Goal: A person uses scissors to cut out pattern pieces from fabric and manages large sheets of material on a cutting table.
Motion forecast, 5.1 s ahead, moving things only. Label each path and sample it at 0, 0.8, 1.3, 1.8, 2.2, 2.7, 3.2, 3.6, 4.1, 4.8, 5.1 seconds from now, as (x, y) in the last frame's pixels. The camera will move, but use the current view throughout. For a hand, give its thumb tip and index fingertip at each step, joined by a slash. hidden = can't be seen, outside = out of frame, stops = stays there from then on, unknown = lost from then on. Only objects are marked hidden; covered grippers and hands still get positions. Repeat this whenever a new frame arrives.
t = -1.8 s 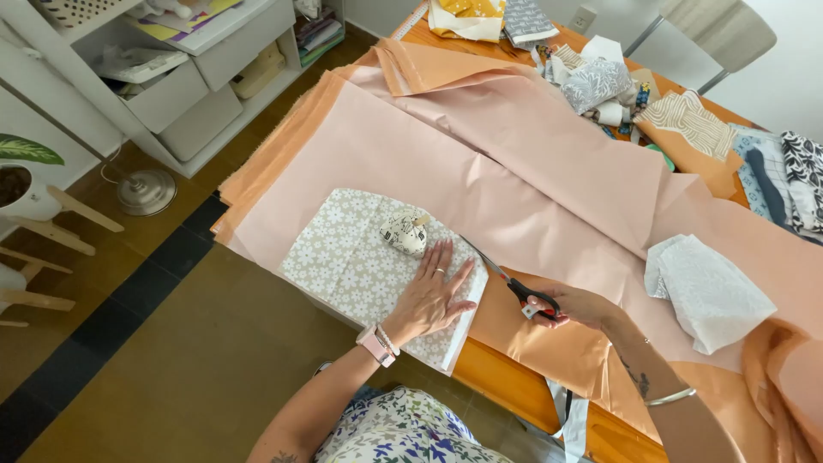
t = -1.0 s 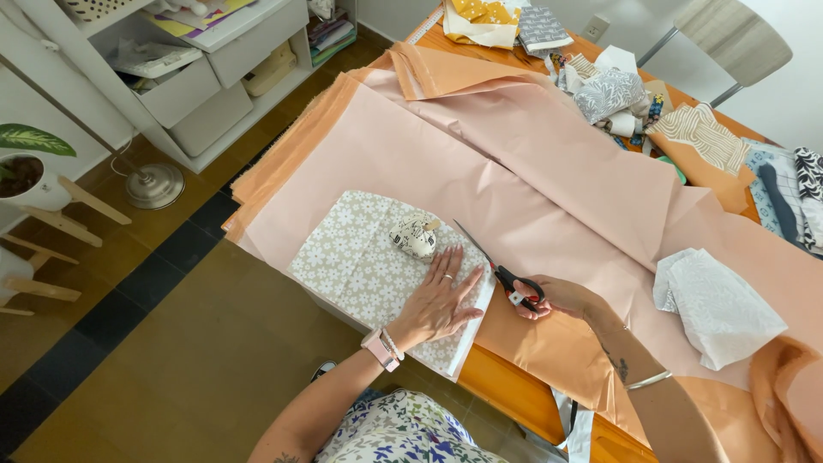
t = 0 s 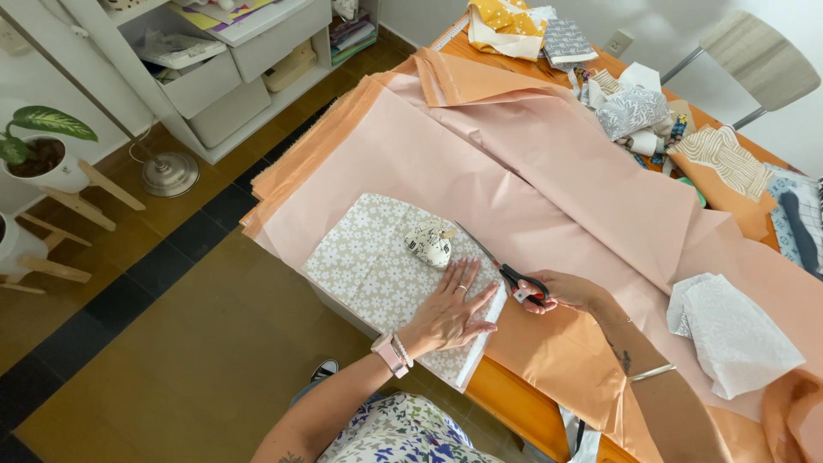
red and black handled scissors: (507, 271) (498, 261) (496, 251) (490, 237) (492, 234) (490, 235) (489, 235) (475, 227) (472, 225) (455, 214) (452, 209)
left hand: (498, 329)/(500, 282) (498, 331)/(497, 287) (496, 332)/(497, 286) (495, 331)/(494, 286) (488, 328)/(493, 277) (489, 330)/(490, 279) (403, 239)/(407, 215) stops
right hand: (511, 285)/(519, 299) (504, 276)/(515, 288) (504, 266)/(517, 273) (501, 250)/(511, 257) (509, 246)/(510, 255) (507, 249)/(509, 256) (503, 250)/(512, 257) (488, 239)/(500, 246) (485, 239)/(496, 245) (467, 227)/(479, 231) (467, 222)/(478, 225)

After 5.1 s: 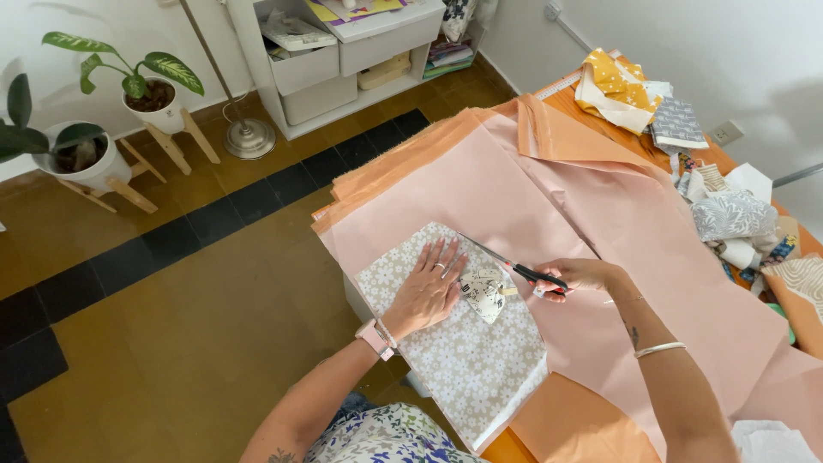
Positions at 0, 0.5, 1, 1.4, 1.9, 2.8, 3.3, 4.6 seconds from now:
red and black handled scissors: (518, 269) (509, 260) (495, 251) (484, 243) (480, 241) (308, 345) (253, 288) (292, 261)
left hand: (458, 287)/(467, 256) (459, 287)/(467, 256) (459, 287)/(467, 257) (458, 288)/(466, 258) (458, 287)/(466, 259) (342, 280)/(367, 267) (321, 253)/(325, 256) (319, 253)/(328, 256)
right hand: (531, 288)/(541, 293) (522, 278)/(527, 282) (507, 269)/(514, 274) (495, 260)/(506, 265) (493, 257)/(504, 260) (311, 396)/(304, 383) (274, 318)/(250, 320) (320, 280)/(294, 290)

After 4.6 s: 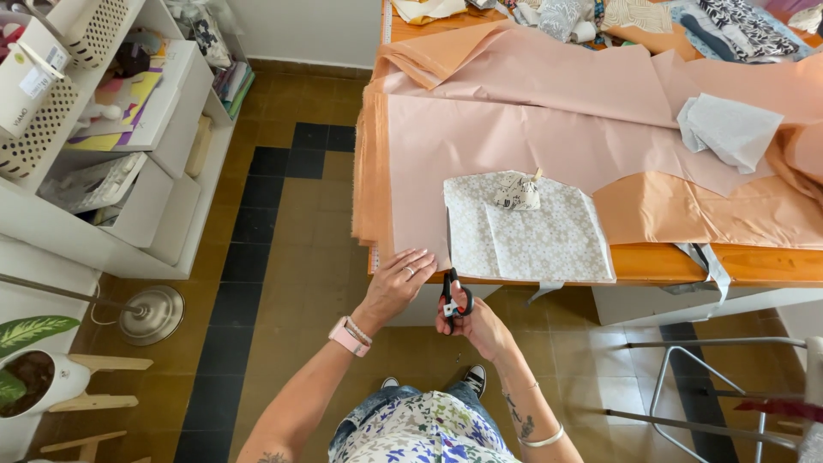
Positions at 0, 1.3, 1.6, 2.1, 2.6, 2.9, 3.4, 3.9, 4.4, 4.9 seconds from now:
red and black handled scissors: (451, 277) (444, 236) (445, 230) (447, 228) (680, 211) (695, 199) stops
beige floral fabric pattern piece: (527, 230) (527, 230) (527, 230) (527, 230) (527, 230) (513, 234) (534, 228) (517, 234) (568, 223) (564, 230)
small cream printed fabric weight: (518, 194) (518, 194) (518, 194) (518, 194) (518, 194) (518, 194) (518, 189) (618, 204) (624, 176) (647, 185)
left hand: (428, 267)/(436, 262) (416, 248)/(422, 247) (412, 245)/(414, 246) (384, 220)/(387, 219) (468, 207)/(462, 178) (464, 211)/(446, 180) (478, 199)/(461, 185) (464, 206)/(434, 205) (537, 183)/(518, 202) (546, 208)/(529, 197)
right hand: (455, 279)/(437, 310) (439, 237)/(433, 263) (440, 233)/(434, 256) (442, 235)/(436, 262) (677, 239)/(691, 237) (658, 219)/(657, 202) (529, 205)/(532, 169) (628, 217)/(641, 184) (630, 187)/(650, 161) (652, 198)/(672, 167)

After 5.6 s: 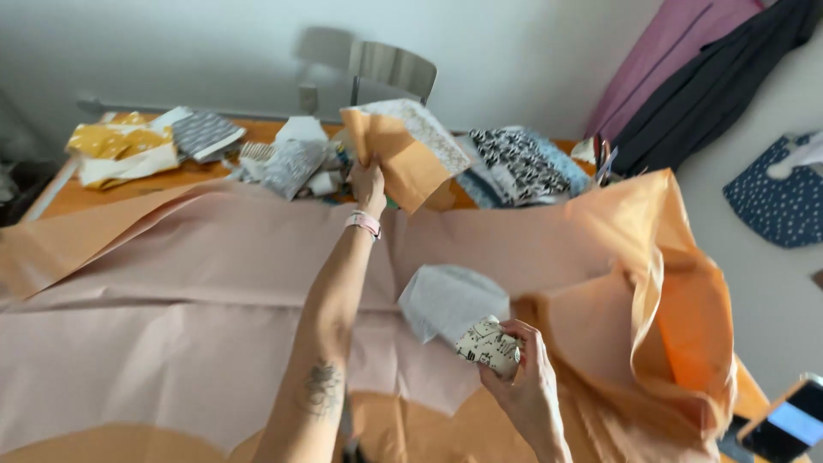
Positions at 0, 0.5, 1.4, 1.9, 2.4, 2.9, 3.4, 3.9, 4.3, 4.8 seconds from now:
red and black handled scissors: (352, 450) (352, 450) (352, 450) (352, 450) (375, 416) (520, 395) (448, 293) (449, 358) (353, 385) (204, 423)
small cream printed fabric weight: (490, 346) (440, 161) (429, 176) stops
white-backed gray patterned fabric piece: (453, 304) (453, 304) (388, 422) (213, 434) (212, 388) (257, 404) (250, 390) (215, 432) outside outside
large pink and orange fabric sheet: (347, 315) (347, 315) (347, 315) (347, 315) (347, 315) (371, 306) (367, 298) (339, 316) (282, 326) (243, 339)
left hand: (373, 151)/(374, 150) (401, 197)/(399, 183) (396, 318)/(414, 315) (125, 396)/(113, 361) (155, 318)/(150, 296) (312, 337)/(308, 319) (265, 287)/(260, 283) (218, 384)/(194, 344) (73, 410)/(57, 365) outside
right hand: (483, 370)/(502, 331) (443, 174)/(455, 148) (479, 342)/(470, 325) (276, 392)/(288, 343) (379, 414)/(393, 401) (502, 380)/(510, 363) (440, 282)/(434, 277) (432, 348)/(430, 323) (347, 371)/(344, 337) (215, 393)/(221, 358)

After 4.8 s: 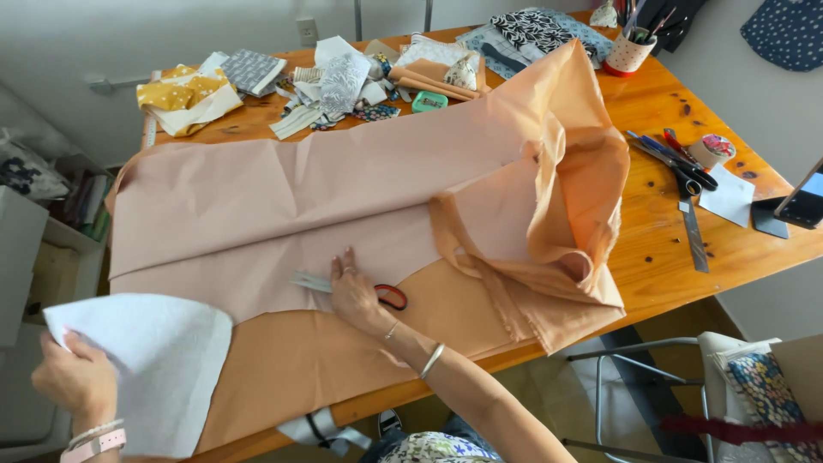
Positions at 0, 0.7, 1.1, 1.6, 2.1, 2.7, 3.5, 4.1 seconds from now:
red and black handled scissors: (352, 291) (665, 170) (664, 170) (606, 152) (606, 195) (660, 192) (642, 242) (553, 167)
white-backed gray patterned fabric piece: (152, 367) (282, 339) (365, 299) (372, 224) (295, 264) (243, 316) (200, 359) (226, 262)
large pink and orange fabric sheet: (341, 244) (377, 238) (405, 230) (409, 232) (391, 233) (403, 234) (403, 268) (395, 252)
left hand: (71, 325)/(66, 330) (301, 276)/(293, 279) (444, 262)/(436, 243) (417, 173)/(420, 172) (336, 223)/(335, 202) (249, 260)/(242, 248) (184, 358)/(185, 319) (295, 199)/(289, 179)
right hand: (340, 281)/(335, 256) (631, 186)/(634, 181) (627, 193)/(631, 155) (560, 171)/(566, 138) (577, 201)/(568, 193) (630, 187)/(629, 181) (616, 243)/(626, 236) (535, 176)/(544, 176)

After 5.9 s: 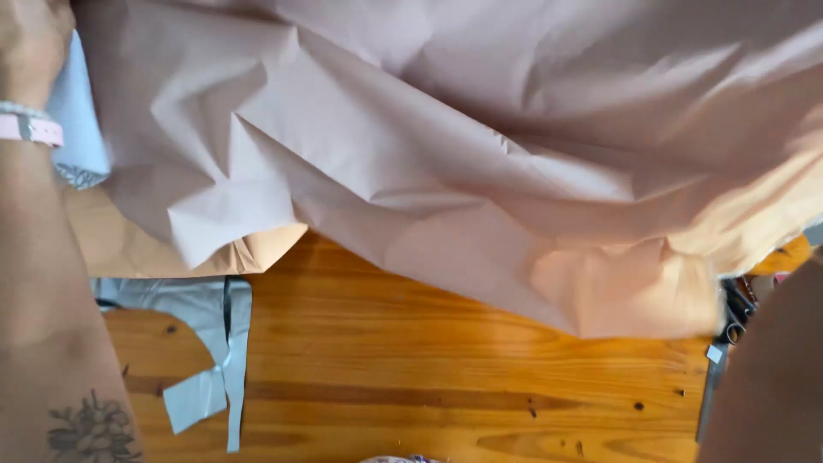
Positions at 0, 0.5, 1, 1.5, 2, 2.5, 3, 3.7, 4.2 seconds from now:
red and black handled scissors: hidden hidden (747, 10) (570, 220) (616, 326) (640, 317) (704, 299) (802, 204) (590, 283)
white-backed gray patterned fabric piece: (77, 122) (101, 83) (124, 43) (256, 205) (262, 257) (296, 248) (260, 161) hidden hidden
large pink and orange fabric sheet: (411, 154) (412, 161) (412, 169) (410, 178) (408, 189) (415, 195) (406, 214) (422, 226) hidden

